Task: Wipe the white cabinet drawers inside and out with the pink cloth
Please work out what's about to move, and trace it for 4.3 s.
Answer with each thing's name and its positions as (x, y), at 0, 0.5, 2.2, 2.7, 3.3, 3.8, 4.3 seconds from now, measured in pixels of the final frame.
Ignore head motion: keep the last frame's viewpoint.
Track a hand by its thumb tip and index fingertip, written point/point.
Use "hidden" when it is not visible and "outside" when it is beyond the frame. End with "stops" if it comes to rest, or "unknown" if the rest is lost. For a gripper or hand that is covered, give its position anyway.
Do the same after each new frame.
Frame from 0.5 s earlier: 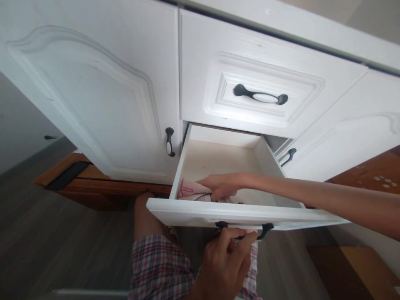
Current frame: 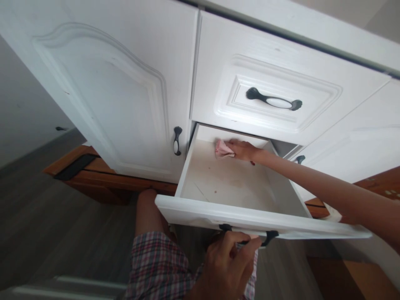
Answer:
pink cloth: (224, 149) (228, 189) (258, 202) (240, 166) (192, 191) (198, 167) hidden
left hand: (249, 255)/(260, 239) (248, 255)/(260, 242) (247, 258)/(259, 241) (244, 257)/(257, 241) (241, 253)/(253, 241) (245, 252)/(254, 241) (246, 253)/(255, 243)
right hand: (232, 153)/(223, 145) (232, 205)/(215, 193) (278, 217)/(266, 215) (242, 174)/(240, 172) (194, 199)/(193, 195) (196, 166)/(196, 155) unknown

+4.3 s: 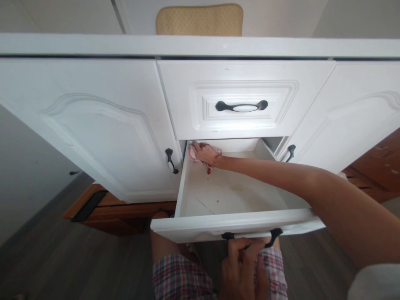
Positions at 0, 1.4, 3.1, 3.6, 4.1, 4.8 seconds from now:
pink cloth: hidden (234, 151) hidden (215, 178) (362, 166) (295, 197)
white drawer with black handle: (244, 215) (244, 215) (244, 215) (241, 208) (229, 172) (230, 160)
left hand: (253, 259)/(261, 246) (253, 261)/(261, 242) (253, 254)/(263, 244) (246, 239)/(259, 231) (235, 187)/(244, 182) (238, 172)/(242, 166)

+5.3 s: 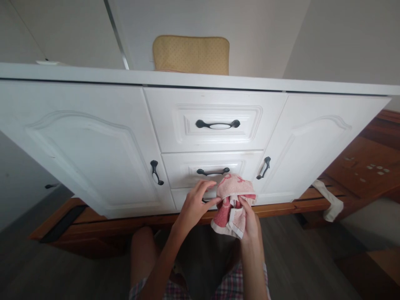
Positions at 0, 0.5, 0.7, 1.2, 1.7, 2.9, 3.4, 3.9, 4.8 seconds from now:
pink cloth: (233, 203) (225, 203) (225, 199) (231, 201) hidden (236, 183) (255, 265) (222, 227) (238, 215)
white drawer with black handle: (208, 199) (208, 199) (208, 199) (208, 199) (208, 199) (208, 199) (208, 199) (223, 197) (216, 207)
left hand: (214, 194)/(216, 188) (207, 193)/(212, 187) (209, 190)/(212, 191) (217, 204)/(224, 196) (184, 235)/(192, 232) (194, 251)/(202, 244) (208, 216)/(211, 202) (209, 216)/(212, 201) (210, 232)/(215, 219)
right hand: (238, 196)/(236, 194) (233, 197)/(233, 193) (229, 196)/(230, 193) (232, 193)/(232, 192) unknown

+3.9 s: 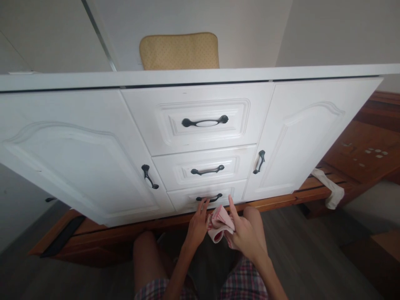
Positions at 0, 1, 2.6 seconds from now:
pink cloth: (221, 225) (235, 212) (184, 194)
white drawer with black handle: (209, 197) (201, 209) (208, 241)
left hand: (207, 215)/(210, 200) (210, 232)/(213, 218) (213, 276)/(219, 264)
right hand: (226, 229)/(227, 200) (235, 209)/(232, 196) (189, 198)/(184, 193)

